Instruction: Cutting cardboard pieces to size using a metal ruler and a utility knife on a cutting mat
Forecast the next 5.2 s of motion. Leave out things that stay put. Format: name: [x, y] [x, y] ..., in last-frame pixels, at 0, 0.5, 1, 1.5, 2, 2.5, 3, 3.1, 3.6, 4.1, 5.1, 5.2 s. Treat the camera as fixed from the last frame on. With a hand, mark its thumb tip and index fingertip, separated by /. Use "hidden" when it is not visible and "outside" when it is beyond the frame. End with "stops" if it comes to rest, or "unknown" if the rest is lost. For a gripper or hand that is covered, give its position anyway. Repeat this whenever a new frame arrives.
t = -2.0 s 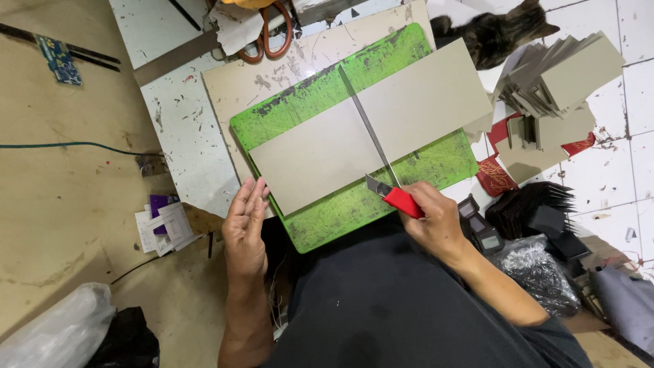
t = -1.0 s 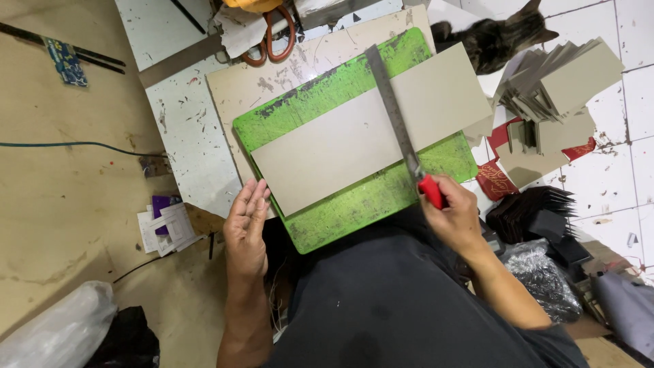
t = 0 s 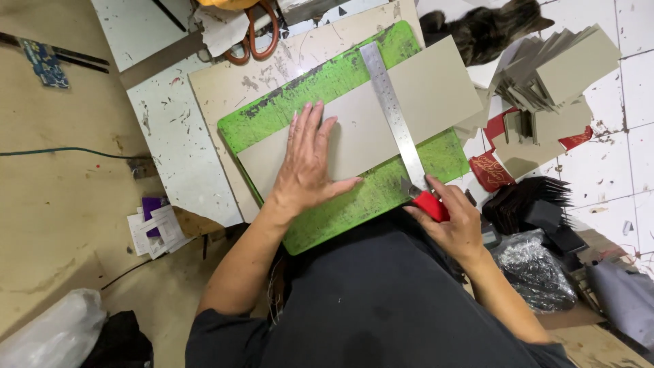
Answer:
metal ruler: [395, 121] [387, 124] [344, 133] [347, 130] [347, 131] [348, 130] [346, 129] [345, 129] [346, 130] [347, 130] [354, 142] [354, 143]
red utility knife: [429, 204] [417, 213] [381, 215] [382, 213] [382, 219] [383, 217] [382, 219] [382, 218] [382, 219] [382, 218] [369, 128] [364, 122]
left hand: [360, 180]/[334, 115] [362, 180]/[335, 114] [349, 147]/[331, 106] [350, 145]/[334, 105] [351, 144]/[334, 106] [352, 145]/[334, 106] [352, 147]/[334, 106] [351, 146]/[334, 106] [352, 146]/[334, 105] [352, 147]/[334, 106] [365, 167]/[334, 111] [364, 166]/[334, 112]
right hand: [408, 206]/[425, 176] [406, 211]/[415, 182] [381, 217]/[383, 191] [378, 214]/[381, 186] [380, 218]/[380, 190] [381, 213]/[381, 187] [386, 217]/[383, 191] [387, 217]/[383, 191] [387, 218]/[383, 192] [386, 216]/[382, 189] [382, 159]/[373, 122] [377, 151]/[368, 116]

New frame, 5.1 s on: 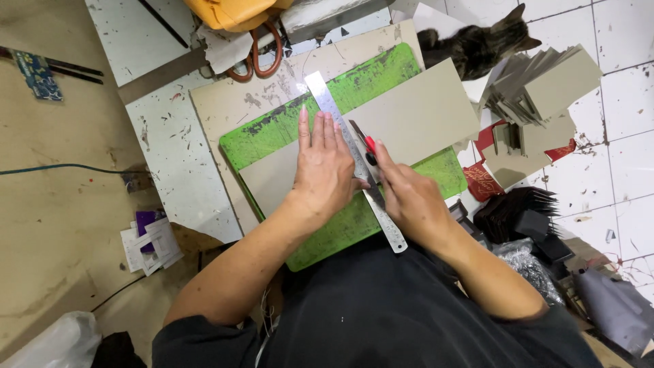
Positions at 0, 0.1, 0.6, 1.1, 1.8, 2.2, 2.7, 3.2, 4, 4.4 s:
red utility knife: [372, 148] [367, 142] [367, 152] [400, 176] [364, 147] [400, 213] [361, 138] [389, 202] [359, 139] [393, 212]
right hand: [384, 179]/[376, 143] [380, 171]/[371, 137] [387, 189]/[371, 152] [420, 221]/[404, 174] [385, 183]/[367, 145] [430, 255]/[409, 212] [380, 171]/[365, 135] [412, 247]/[395, 205] [374, 173]/[362, 136] [414, 253]/[399, 210]

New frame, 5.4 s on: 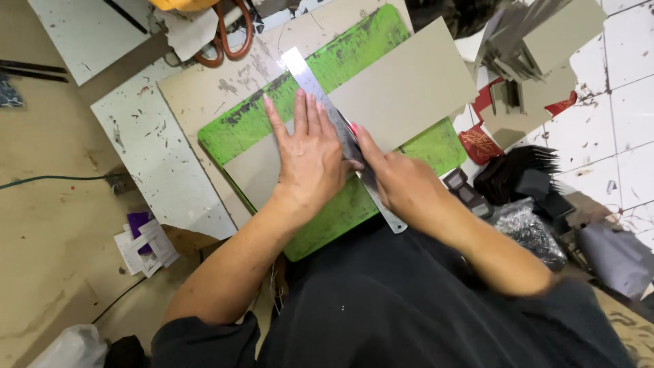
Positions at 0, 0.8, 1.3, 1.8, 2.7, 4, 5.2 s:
red utility knife: [354, 130] [349, 117] [358, 137] [397, 166] [384, 180] [394, 193] [381, 148]
right hand: [380, 171]/[358, 130] [372, 153]/[353, 113] [385, 185]/[363, 140] [429, 217]/[407, 170] [411, 225]/[391, 180] [427, 233]/[403, 193] [409, 194]/[387, 147]

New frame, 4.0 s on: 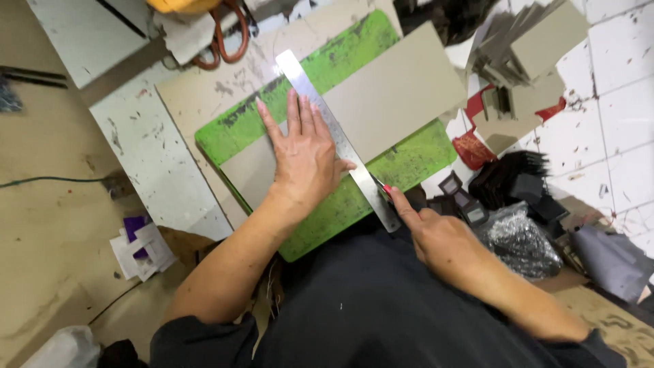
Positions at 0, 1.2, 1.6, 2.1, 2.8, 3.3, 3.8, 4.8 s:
metal ruler: [340, 141] [340, 144] [340, 145] [341, 144] [339, 144] [342, 150] [341, 149] [366, 132]
red utility knife: [387, 190] [373, 142] [337, 117] [387, 163] [379, 184] [335, 108] [375, 173] [448, 161]
left hand: [353, 168]/[315, 109] [352, 170]/[314, 109] [350, 169]/[316, 110] [351, 170]/[314, 109] [352, 167]/[314, 112] [351, 170]/[315, 110] [348, 168]/[312, 112] [258, 182]/[224, 169]
right hand: [420, 229]/[396, 190] [401, 188]/[378, 142] [361, 155]/[339, 116] [413, 206]/[392, 159] [409, 225]/[387, 186] [356, 144]/[337, 106] [393, 207]/[378, 171] [416, 174]/[429, 167]

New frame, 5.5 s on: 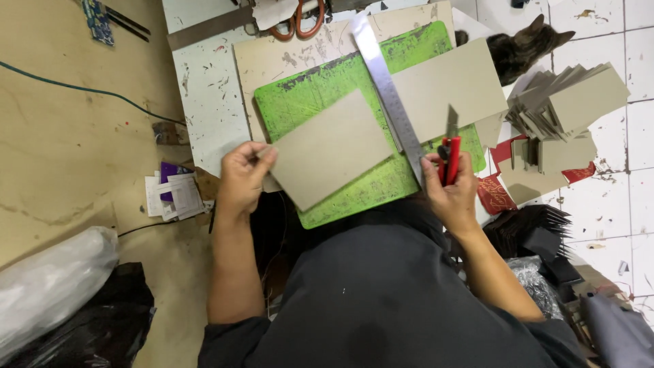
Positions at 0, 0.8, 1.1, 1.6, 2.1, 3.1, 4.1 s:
metal ruler: [392, 104] [346, 94] stops
red utility knife: [451, 157] [374, 160] stops
grey cardboard sheet: [448, 92] [452, 91] [445, 96] [435, 97] [441, 95] [451, 84] [536, 164]
small grey cardboard rectangle: [329, 149] [332, 96] [441, 90] [438, 91] [441, 90] [455, 75] [448, 92]
left hand: [277, 148]/[273, 146] [263, 95]/[264, 96] [385, 72]/[384, 70] [393, 81]/[384, 70] [399, 89]/[384, 69] [441, 141]/[456, 43] [445, 152]/[454, 61]
right hand: [416, 162]/[431, 161] [439, 112]/[444, 91] [506, 66]/[507, 54] [496, 67]/[496, 66] [515, 83]/[508, 69] [503, 92]/[498, 75] [566, 176]/[579, 169]

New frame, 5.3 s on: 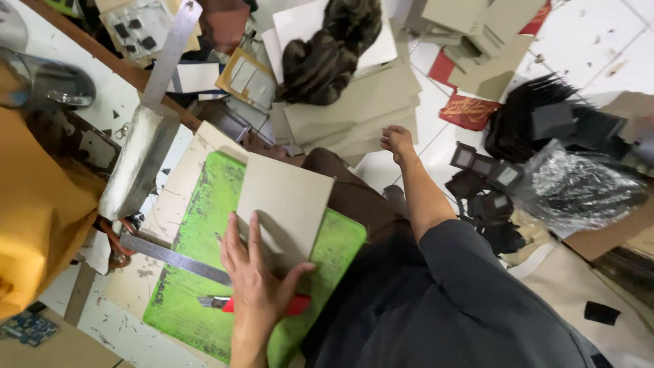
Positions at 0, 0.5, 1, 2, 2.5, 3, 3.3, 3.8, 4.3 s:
small grey cardboard rectangle: [283, 213] [292, 216] [290, 222] [289, 212] [289, 212] [289, 212] [289, 212] [323, 187] [248, 219]
long grey cardboard strip: [353, 110] [353, 104] [350, 100] [423, 100] [202, 298] [199, 312] [191, 307] [168, 292] [196, 268]
left hand: [314, 266]/[252, 215] [322, 264]/[260, 210] [319, 263]/[258, 217] [263, 277]/[161, 272] outside outside [144, 360]/outside outside [159, 314]/[164, 310]
right hand: [383, 129]/[386, 128] [387, 102]/[405, 94] [384, 100]/[400, 94] [552, 121]/[586, 103] [288, 207]/[278, 204] [293, 222]/[263, 203] [283, 225]/[259, 197] [334, 173]/[329, 157] [275, 220]/[271, 199]

